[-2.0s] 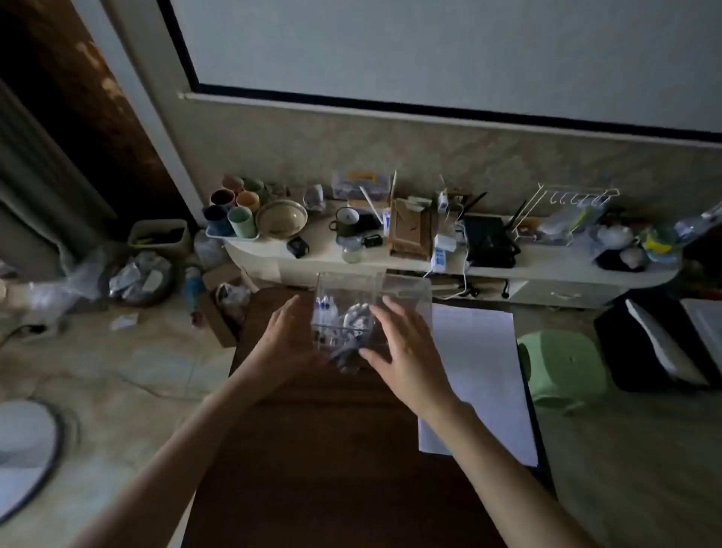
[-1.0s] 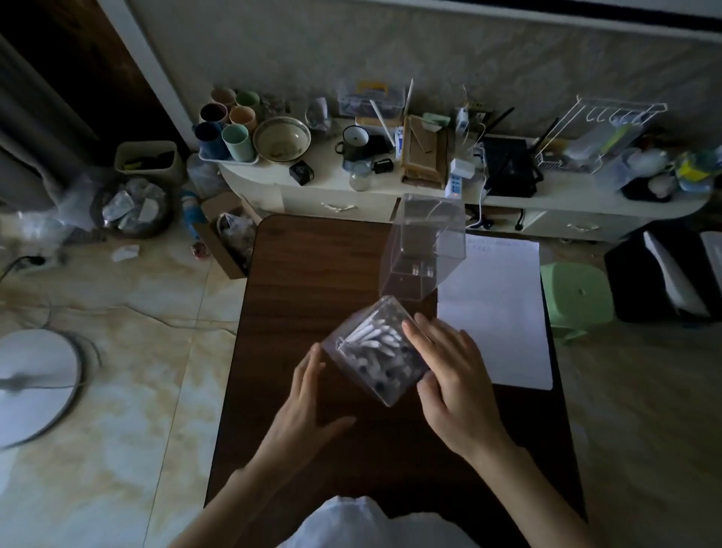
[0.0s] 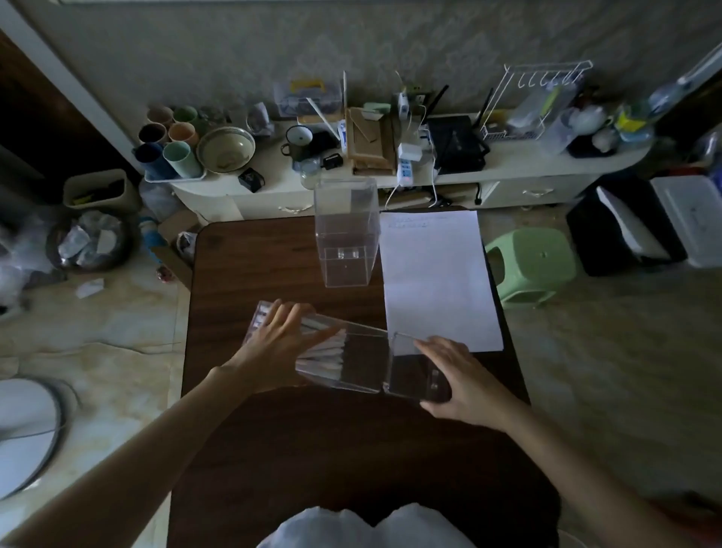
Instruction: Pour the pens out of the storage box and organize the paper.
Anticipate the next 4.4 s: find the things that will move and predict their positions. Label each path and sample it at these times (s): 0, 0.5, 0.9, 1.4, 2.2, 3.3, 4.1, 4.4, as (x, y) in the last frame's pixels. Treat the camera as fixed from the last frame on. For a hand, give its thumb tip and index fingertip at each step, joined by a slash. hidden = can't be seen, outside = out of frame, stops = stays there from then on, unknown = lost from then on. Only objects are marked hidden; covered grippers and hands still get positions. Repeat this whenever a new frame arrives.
clear plastic storage box: (338, 355) (325, 329) (310, 320) (316, 311) (334, 295) (288, 320) (279, 343) (309, 315)
bunch of pens: (310, 350) (330, 340) (325, 332) (341, 342) (344, 351) stops
left hand: (310, 388)/(339, 318) (289, 353)/(325, 293) (304, 340)/(301, 281) (305, 345)/(307, 274) (332, 313)/(386, 279) (269, 361)/(276, 299) (261, 374)/(280, 297) (301, 348)/(308, 287)
right hand: (418, 403)/(414, 335) (403, 370)/(395, 310) (392, 367)/(385, 298) (402, 368)/(400, 293) (420, 385)/(427, 315) (362, 278)/(356, 235) (402, 317)/(394, 271) (410, 373)/(414, 296)

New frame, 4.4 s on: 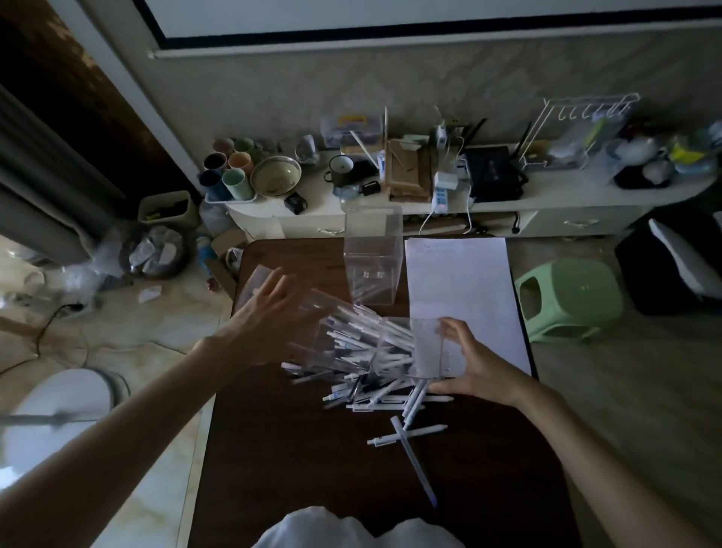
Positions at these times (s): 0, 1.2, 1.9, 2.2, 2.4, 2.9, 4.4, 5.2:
clear plastic storage box: (333, 328) (299, 323) (273, 247) (280, 237) (281, 237) (272, 233) stops
clear plastic storage box: (372, 254) (372, 254) (372, 254) (372, 254) (372, 254) (371, 243) (323, 229) (323, 229)
bunch of pens: (363, 359) (363, 359) (363, 359) (363, 359) (363, 359) (363, 359) (358, 352) (344, 327)
translucent pen with blue end: (414, 461) (414, 461) (414, 461) (414, 461) (414, 461) (414, 461) hidden (379, 385)
left hand: (323, 357)/(333, 302) (277, 345)/(296, 318) (271, 278)/(262, 247) (261, 270)/(259, 245) (277, 277)/(257, 246) (289, 262)/(265, 238) (342, 416)/(349, 371) (404, 378)/(403, 345)
right hand: (424, 390)/(434, 318) (324, 333)/(342, 278) (272, 270)/(291, 239) (270, 263)/(292, 236) (288, 279)/(312, 254) (361, 286)/(385, 245) (379, 424)/(369, 394) (471, 331)/(485, 321)

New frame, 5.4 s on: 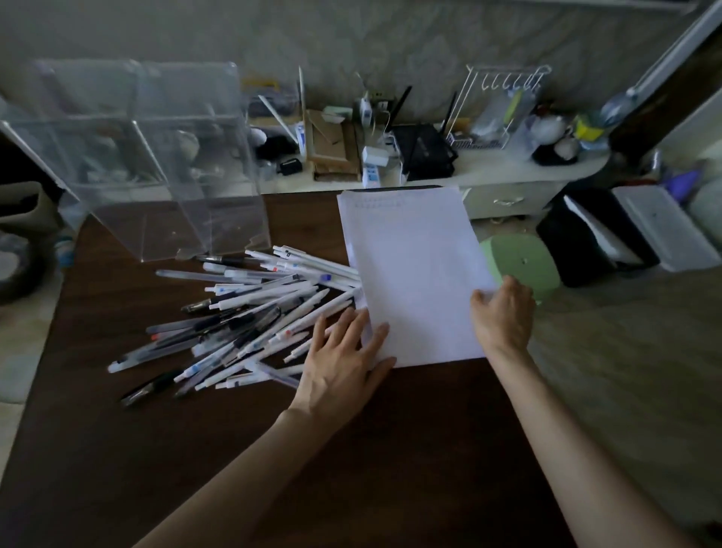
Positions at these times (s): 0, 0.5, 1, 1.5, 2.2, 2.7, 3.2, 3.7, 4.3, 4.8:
stack of white paper: (420, 275) (431, 297) (438, 291) (486, 290) (517, 320) (424, 462) (261, 537) (226, 537) outside (317, 532)
translucent pen with blue end: (282, 377) (282, 377) (282, 377) (282, 377) hidden hidden hidden hidden (297, 362) (386, 376)
left hand: (387, 357)/(379, 328) (398, 390)/(395, 331) (402, 362)/(396, 324) (429, 360)/(414, 314) (429, 387)/(434, 370) (335, 497)/(335, 484) outside outside/(94, 541) outside (217, 539)/(208, 517)
right hand: (482, 290)/(507, 283) (474, 313)/(485, 314) (485, 323)/(489, 315) (537, 337)/(546, 326) (563, 404)/(575, 352) (517, 476)/(524, 491) (369, 471)/(373, 439) (350, 388)/(351, 381) (304, 374)/(307, 366) (410, 397)/(408, 389)

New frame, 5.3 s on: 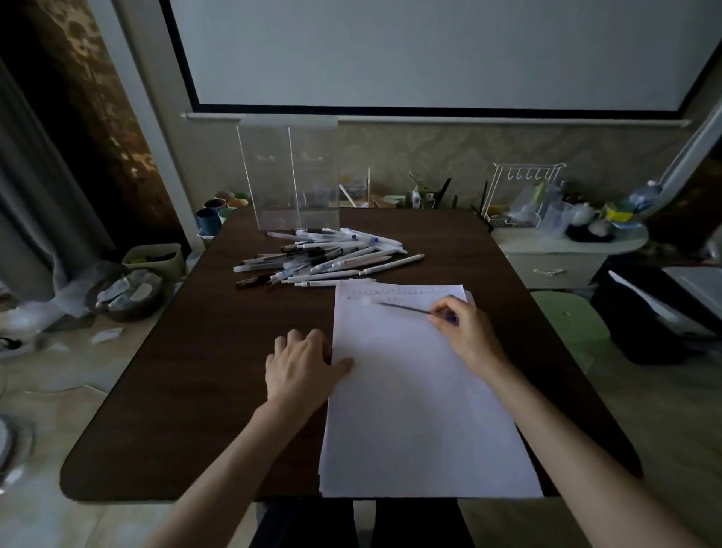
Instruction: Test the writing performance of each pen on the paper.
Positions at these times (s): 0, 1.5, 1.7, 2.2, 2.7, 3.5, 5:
translucent pen with blue end: (411, 308) (415, 294) (412, 294) (389, 282) (387, 283) (379, 281) hidden
left hand: (353, 356)/(328, 348) (354, 342)/(352, 302) (356, 365)/(356, 315) (348, 339)/(347, 302) (321, 309)/(328, 295) (336, 312)/(332, 309) (531, 389)/(524, 360)
right hand: (429, 317)/(431, 316) (408, 288)/(384, 291) (377, 288)/(383, 298) (365, 287)/(373, 292) (360, 288)/(370, 293) (348, 279)/(361, 287) (581, 364)/(571, 368)

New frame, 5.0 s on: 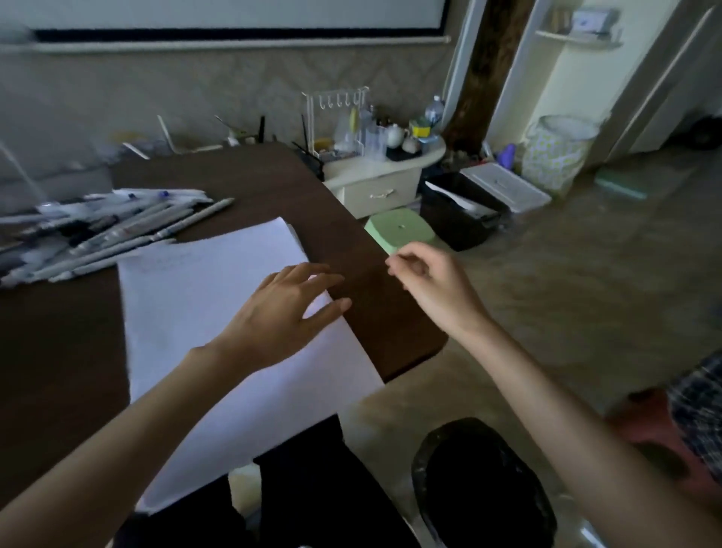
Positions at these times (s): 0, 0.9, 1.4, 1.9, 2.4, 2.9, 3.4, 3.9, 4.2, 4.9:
white pen with black label: (113, 261) (169, 261) (198, 260) (204, 253) (163, 231) (188, 238) (193, 235) (188, 238) (191, 231) (104, 299)
left hand: (350, 298)/(347, 275) (101, 309)/(111, 299) (162, 383)/(178, 309) (159, 383)/(177, 310) (163, 381)/(172, 299) (164, 358)/(164, 289) (165, 353)/(165, 291) (162, 355)/(163, 291) (151, 341)/(157, 298) (120, 341)/(123, 298)
right hand: (390, 260)/(385, 266) (143, 232)/(146, 230) (177, 265)/(188, 268) (154, 277)/(197, 274) (118, 220)/(135, 252) (151, 252)/(170, 262) (159, 253)/(176, 261) (153, 258)/(168, 265) (132, 241)/(159, 251) (135, 271)/(93, 253)

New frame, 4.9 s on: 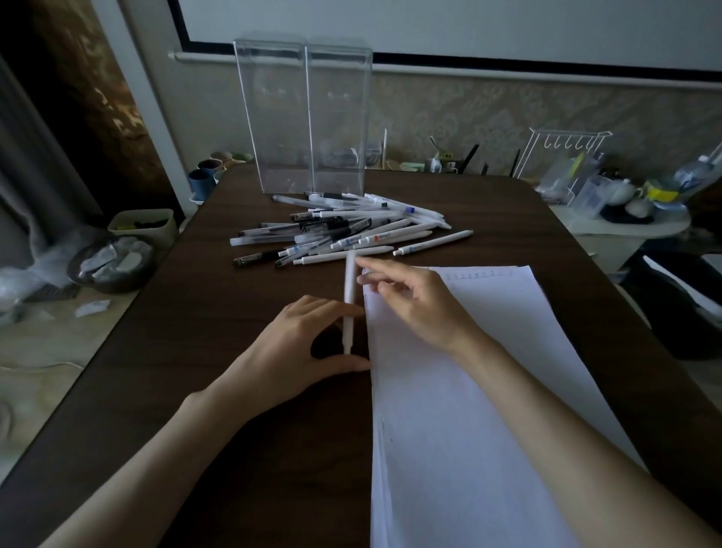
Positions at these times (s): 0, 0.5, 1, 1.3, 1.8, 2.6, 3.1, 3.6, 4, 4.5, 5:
white pen with black label: (349, 303) (252, 328) (265, 325) (265, 325) (265, 325) (265, 325) (265, 325) (265, 325) (265, 325) hidden hidden
white pen with red label: (344, 254) (338, 256) (451, 256) (460, 272) (462, 271) (447, 268) (437, 294) (420, 329) (706, 454) outside hidden
left hand: (371, 364)/(369, 310) (264, 389)/(270, 320) (393, 368)/(394, 335) (411, 396)/(415, 335) (410, 396)/(417, 328) (407, 395)/(417, 328) (404, 368)/(392, 315) (433, 402)/(438, 334) outside outside outside/(682, 409)
right hand: (380, 284)/(355, 255) (326, 253)/(325, 244) (395, 263)/(426, 266) (409, 271)/(434, 288) (444, 231)/(419, 248) (402, 273)/(420, 287) (400, 269)/(398, 258) (435, 288)/(411, 258) (710, 411)/(684, 354) outside outside

